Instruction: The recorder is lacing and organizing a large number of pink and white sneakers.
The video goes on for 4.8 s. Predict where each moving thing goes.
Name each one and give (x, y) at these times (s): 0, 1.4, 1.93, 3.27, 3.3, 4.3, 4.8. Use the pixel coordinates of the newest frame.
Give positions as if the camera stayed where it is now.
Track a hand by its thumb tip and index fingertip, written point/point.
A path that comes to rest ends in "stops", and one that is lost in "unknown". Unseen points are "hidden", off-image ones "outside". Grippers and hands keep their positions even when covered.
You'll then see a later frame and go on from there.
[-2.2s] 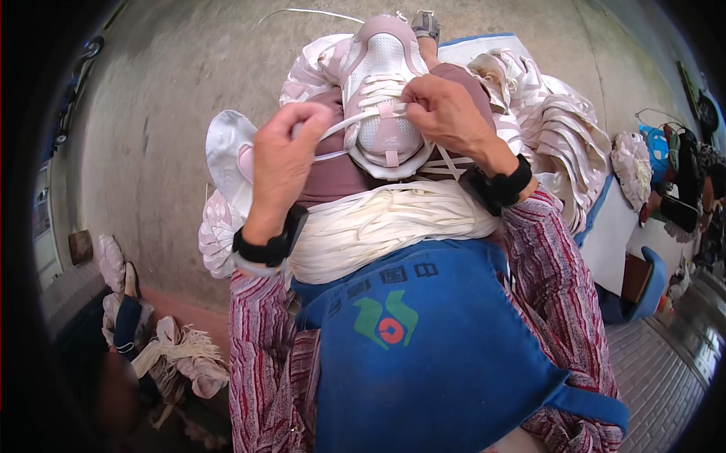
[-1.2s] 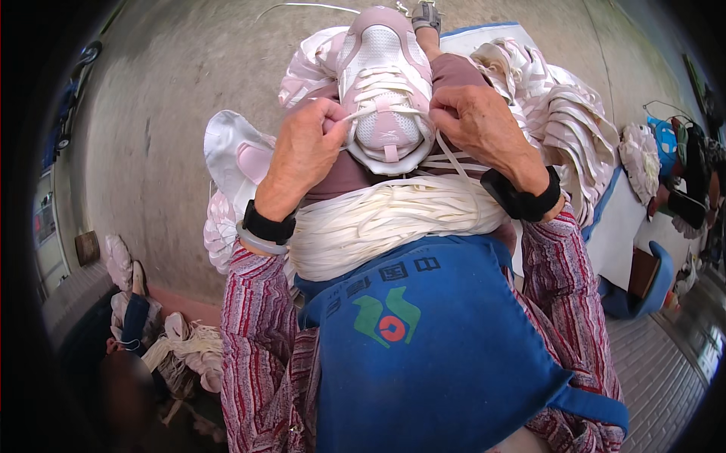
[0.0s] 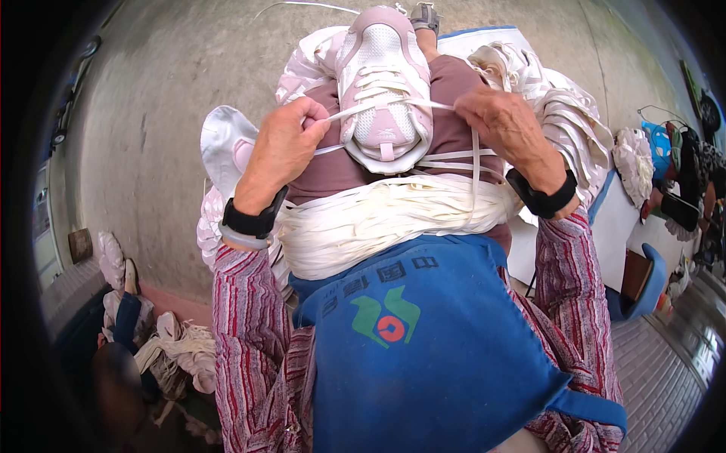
left hand: (324, 122)/(321, 121) (361, 100)/(357, 95) (347, 124)/(367, 111) (308, 129)/(309, 110) (309, 128)/(309, 110) (332, 128)/(332, 126) (332, 119)/(331, 117)
right hand: (467, 106)/(468, 104) (398, 101)/(399, 96) (425, 118)/(426, 108) (477, 81)/(470, 72) (470, 84)/(460, 74) (440, 100)/(436, 94) (435, 100)/(436, 103)

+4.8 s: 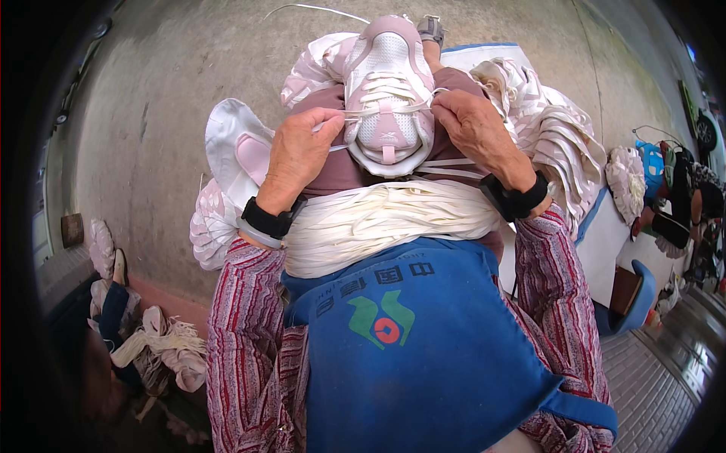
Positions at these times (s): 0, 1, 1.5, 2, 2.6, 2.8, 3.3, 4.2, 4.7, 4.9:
pink and white sneaker upper: (388, 96) (389, 95) (389, 94) (391, 96) (392, 92) (398, 83) stops
white shoelace: (387, 108) (388, 105) (388, 105) (392, 106) (391, 99) (399, 91) (399, 98) stops
left hand: (339, 120)/(337, 119) (346, 105)/(347, 110) (356, 117)/(348, 106) (357, 130)/(356, 108) (363, 135)/(370, 122) (370, 122)/(373, 114) (367, 121)/(366, 106) (364, 115)/(360, 110) (376, 123)/(397, 144) (401, 139)/(409, 155)
right hand: (438, 109)/(440, 112) (429, 107)/(434, 112) (425, 113)/(433, 102) (431, 123)/(431, 112) (414, 124)/(419, 118) (391, 133)/(393, 123) (391, 141)/(393, 136) (375, 120)/(381, 117) (375, 211)/(361, 197) (387, 207)/(392, 200)

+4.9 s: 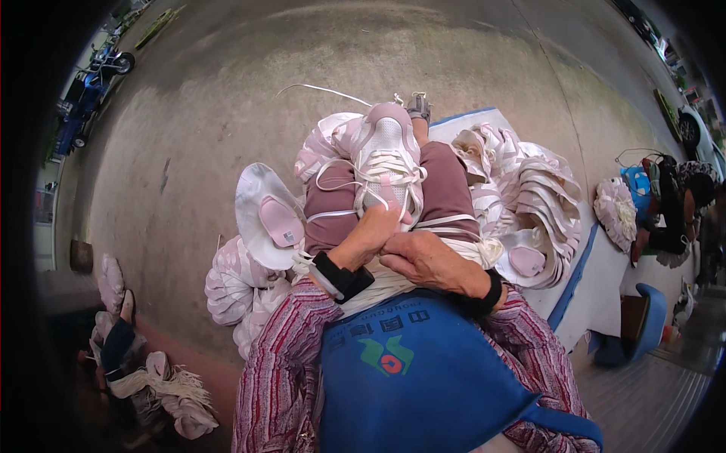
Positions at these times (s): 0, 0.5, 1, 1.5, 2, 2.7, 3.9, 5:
left hand: (395, 209)/(402, 222) (384, 221)/(379, 238) (371, 235)/(371, 244) (371, 239)/(371, 247) (374, 245)/(375, 252) (379, 237)/(374, 245) (409, 261)/(405, 261) (355, 190)/(355, 181)
right hand: (384, 262)/(388, 256) (628, 378)/(669, 300) (667, 321)/(693, 247) unknown

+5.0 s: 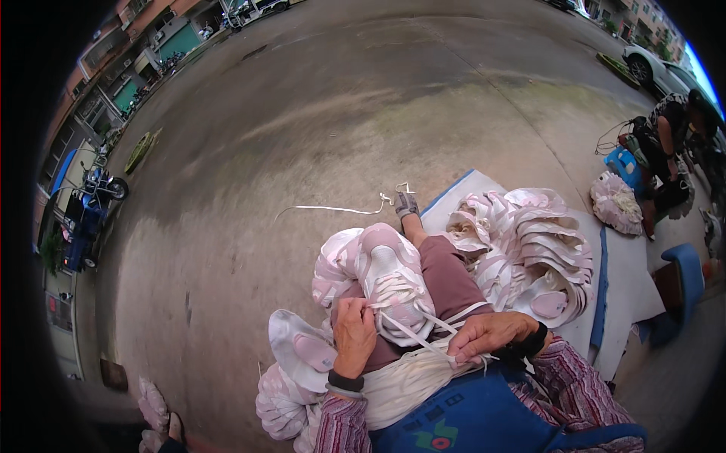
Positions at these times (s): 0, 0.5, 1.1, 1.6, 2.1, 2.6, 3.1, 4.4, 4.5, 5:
left hand: (370, 309)/(367, 301) (355, 309)/(360, 316) (398, 328)/(411, 332) (416, 330)/(422, 332) (406, 340)/(407, 343) (386, 368)/(386, 371) (393, 375)/(393, 379) (372, 313)/(369, 311) (373, 313)/(368, 310) (370, 300)/(366, 309)
right hand: (458, 362)/(454, 370) (417, 408)/(424, 407) (426, 317)/(425, 312) (426, 283)/(425, 284) (429, 285)/(426, 279) (417, 284)/(411, 280) (417, 285)/(411, 285) (401, 329)/(395, 336) (401, 329)/(395, 337) (411, 322)/(406, 331)

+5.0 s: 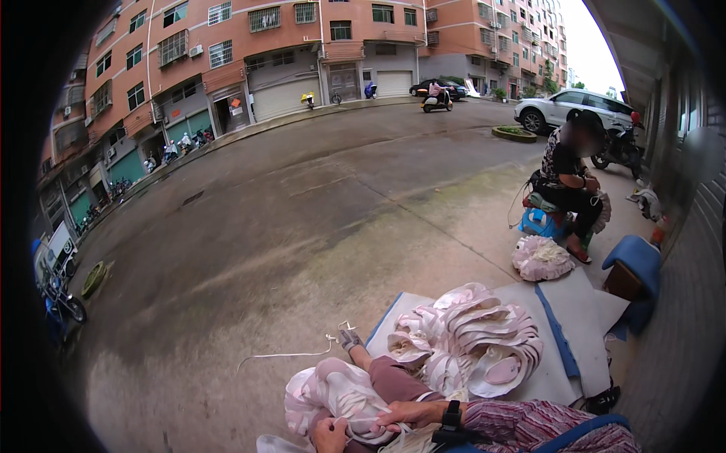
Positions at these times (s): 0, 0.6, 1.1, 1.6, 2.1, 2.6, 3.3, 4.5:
left hand: (340, 417)/(339, 425) (341, 419)/(342, 424) (344, 423)/(344, 427) (341, 419)/(345, 424) (341, 413)/(345, 418) (337, 420)/(333, 420) (331, 415)/(336, 417) (356, 434)/(364, 439)
right hand: (377, 422)/(376, 431) (390, 431)/(391, 438) (400, 440)/(402, 448) (399, 447)/outside outside (368, 447)/outside (347, 448)/outside (372, 398)/(376, 396)

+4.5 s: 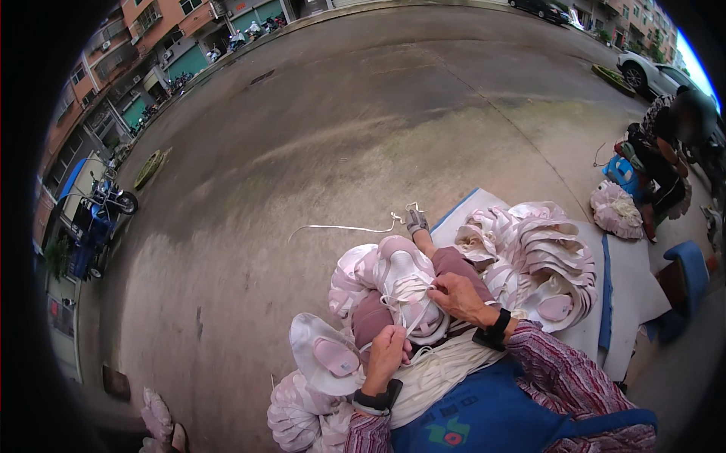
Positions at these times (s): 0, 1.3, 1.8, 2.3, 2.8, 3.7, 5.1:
left hand: (401, 329)/(407, 336) (386, 313)/(385, 315) (406, 342)/(405, 343) (434, 353)/(440, 362) (349, 339)/(358, 350) (421, 319)/(423, 321) (433, 306)/(431, 303)
right hand: (431, 292)/(435, 290) (436, 300)/(436, 292) (438, 322)/(436, 327) (416, 326)/(411, 339) (462, 288)/(462, 292) (462, 316)/(457, 312) (448, 296)/(448, 294)

